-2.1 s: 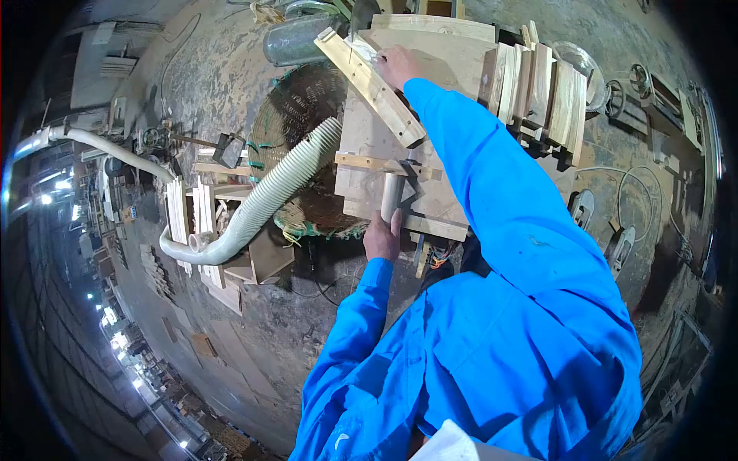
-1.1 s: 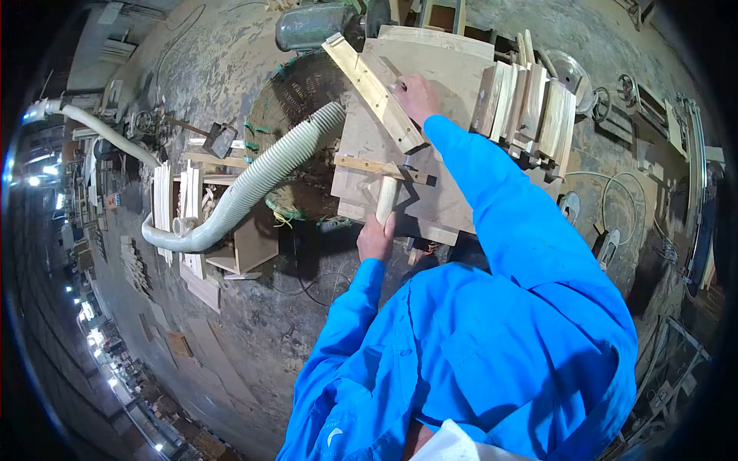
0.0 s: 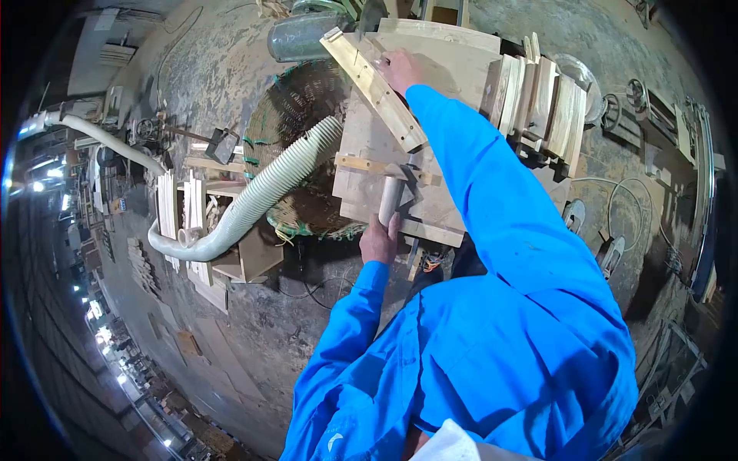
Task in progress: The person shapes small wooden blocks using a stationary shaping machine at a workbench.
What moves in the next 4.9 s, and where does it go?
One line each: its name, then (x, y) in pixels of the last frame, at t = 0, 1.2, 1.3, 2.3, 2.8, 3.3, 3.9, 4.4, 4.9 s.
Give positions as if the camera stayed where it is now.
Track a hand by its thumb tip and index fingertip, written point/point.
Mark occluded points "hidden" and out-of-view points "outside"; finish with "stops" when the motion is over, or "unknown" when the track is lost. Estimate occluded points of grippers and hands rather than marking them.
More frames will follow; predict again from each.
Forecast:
wooden sliding jig with handle: (392, 190) (393, 213) (392, 214) (393, 188) (395, 191) (392, 201) (393, 208) (396, 179) (393, 185)
small pale wooden block: (371, 53) (369, 73) (366, 72) (370, 49) (384, 54) (367, 65) (360, 61) (369, 36) (370, 50)
left hand: (396, 216)/(383, 223) (396, 240)/(382, 246) (395, 241)/(382, 248) (398, 216)/(383, 223) (399, 218)/(384, 225) (396, 228)/(382, 236) (395, 235)/(382, 242) (401, 206)/(386, 215) (400, 213)/(385, 220)
right hand: (378, 62)/(383, 62) (380, 83)/(385, 84) (378, 82)/(382, 82) (378, 56)/(381, 52) (386, 63)/(394, 55) (375, 71)/(380, 73) (367, 65)/(370, 65) (371, 40)/(374, 40) (375, 55)/(376, 52)

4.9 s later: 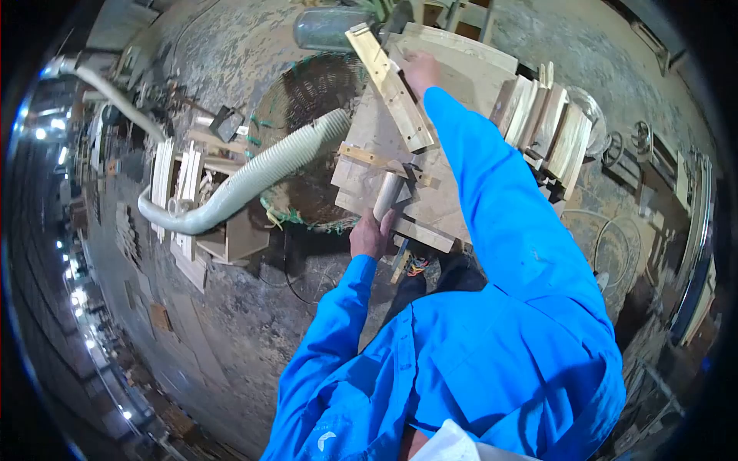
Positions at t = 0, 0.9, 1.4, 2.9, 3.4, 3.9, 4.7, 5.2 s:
wooden sliding jig with handle: (391, 186) (401, 220) (388, 195) (388, 193) (390, 191) (389, 188) (389, 187) (389, 194)
small pale wooden block: (400, 53) (323, 150) hidden hidden hidden hidden hidden hidden
small brown wooden block: (504, 103) (504, 103) (500, 121) (407, 70) (403, 62) stops
left hand: (392, 213)/(375, 217) (401, 242)/(389, 242) (388, 220)/(373, 223) stops
right hand: (404, 59)/(405, 56) (317, 171)/(318, 156) (468, 158)/(482, 142) (400, 87)/(412, 84) (398, 83)/(412, 76) (400, 80)/(412, 74) (407, 77)/(412, 78) (405, 80)/(410, 82)

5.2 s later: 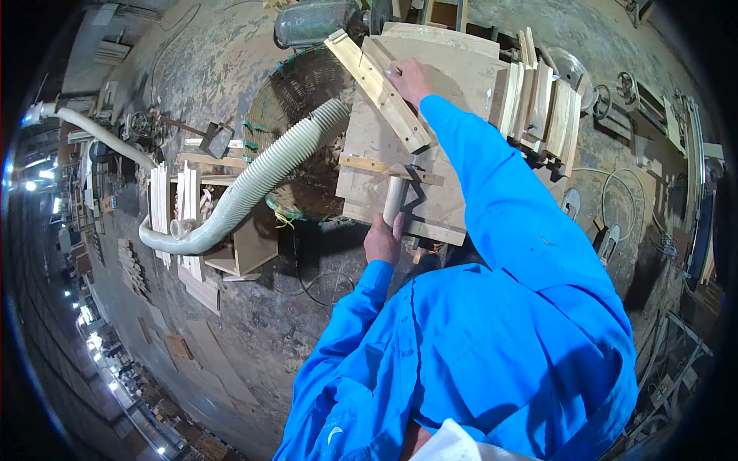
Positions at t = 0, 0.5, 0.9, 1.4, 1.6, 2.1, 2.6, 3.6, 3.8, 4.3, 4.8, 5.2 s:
wooden sliding jig with handle: (397, 189) (397, 178) (400, 176) (395, 180) (394, 195) (390, 204) (393, 206) (395, 204) (395, 201) (403, 165) (399, 179) (394, 202)
small brown wooden block: (379, 55) (378, 45) (387, 46) (406, 48) (405, 61) (395, 61) (393, 73) (370, 65) (368, 62) (383, 36) (393, 48) (380, 72)
left hand: (401, 215)/(385, 224) (403, 204)/(387, 212) (404, 202)/(387, 210) (402, 206)/(385, 212) (400, 221)/(384, 227) (397, 229)/(381, 234) (398, 232)/(383, 237) (399, 230)/(385, 237) (398, 228)/(385, 234) (408, 192)/(392, 201) (406, 207)/(388, 214) (399, 229)/(383, 235)
right hand: (386, 73)/(392, 74) (387, 61)/(391, 62) (390, 59)/(395, 58) (413, 66)/(423, 65) (412, 84)/(423, 76) (403, 81)/(413, 67) (411, 79)/(416, 82) (385, 78)/(384, 75) (384, 76)/(385, 75) (392, 46)/(393, 46) (401, 62)/(409, 55) (391, 83)/(393, 83)

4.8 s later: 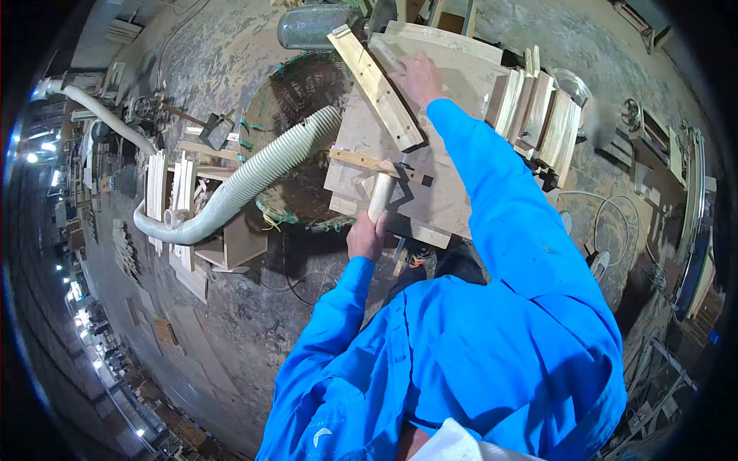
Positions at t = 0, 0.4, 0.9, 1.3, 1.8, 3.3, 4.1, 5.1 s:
wooden sliding jig with handle: (383, 186) (376, 208) (381, 192) (381, 188) (381, 188) (381, 190) (362, 204) (405, 195)
small brown wooden block: (389, 54) (374, 77) (366, 51) (371, 48) (380, 55) (365, 45) hidden hidden
left hand: (386, 214)/(369, 219) (378, 235)/(363, 239) (382, 218)/(368, 226) (383, 214)/(368, 221) (383, 217)/(367, 220) (383, 216)/(368, 223) (367, 229)/(354, 234) (405, 223)/(392, 229)
right hand: (395, 69)/(404, 62) (384, 89)/(386, 89) (378, 62)/(379, 64) (380, 58)/(380, 59) (385, 63)/(388, 59) (372, 50)/(375, 53) (359, 81)/(361, 73) (418, 165)/(426, 149)

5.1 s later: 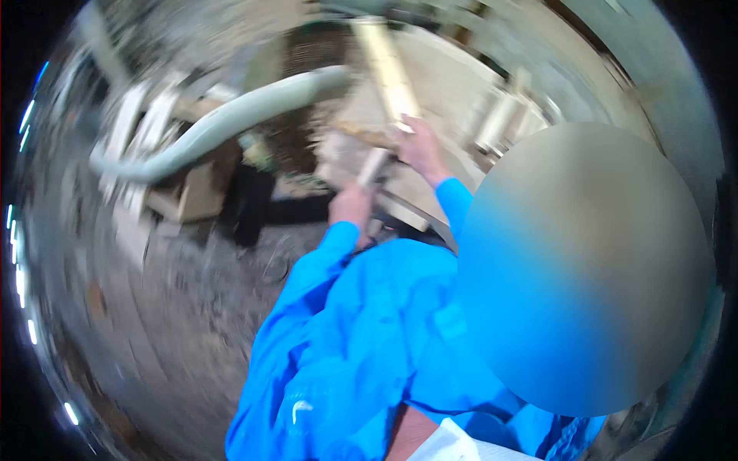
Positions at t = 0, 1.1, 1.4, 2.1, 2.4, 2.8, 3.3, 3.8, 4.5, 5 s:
wooden sliding jig with handle: (375, 163) (351, 156) stops
small light wooden block: hidden (416, 66) (368, 53) (360, 38) (359, 36) (366, 36) (365, 36) (362, 35) (366, 33) (369, 40)
left hand: (373, 189)/(358, 196) (352, 182)/(333, 188) stops
right hand: (395, 131)/(403, 119) (416, 91)/(425, 84) (373, 75)/(382, 70) (361, 56)/(372, 53) (361, 54)/(371, 50) (365, 55)/(375, 51) (363, 55)/(373, 53) (361, 52)/(371, 49) (362, 50)/(372, 47) (372, 61)/(381, 58)

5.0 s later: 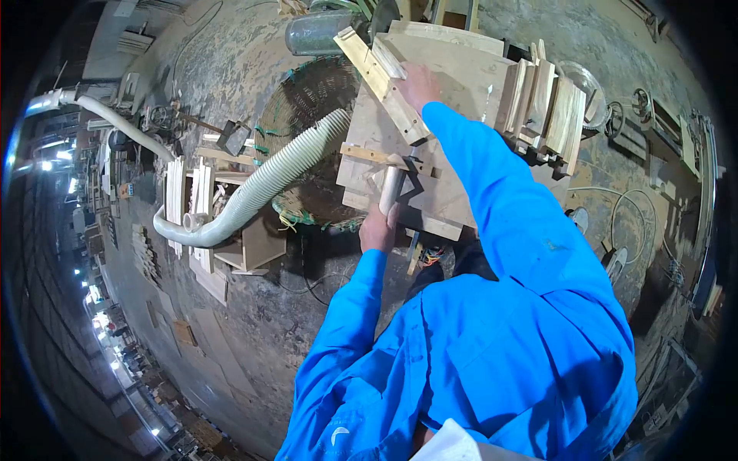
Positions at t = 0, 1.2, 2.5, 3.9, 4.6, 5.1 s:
small light wooden block: (389, 58) (377, 51) (394, 68) (385, 51) (382, 61) (372, 47)
right hand: (395, 79)/(404, 74) (388, 64)/(392, 62) (405, 82)/(411, 81) (391, 58)/(394, 56) (388, 71)/(398, 71) (384, 50)/(387, 53)

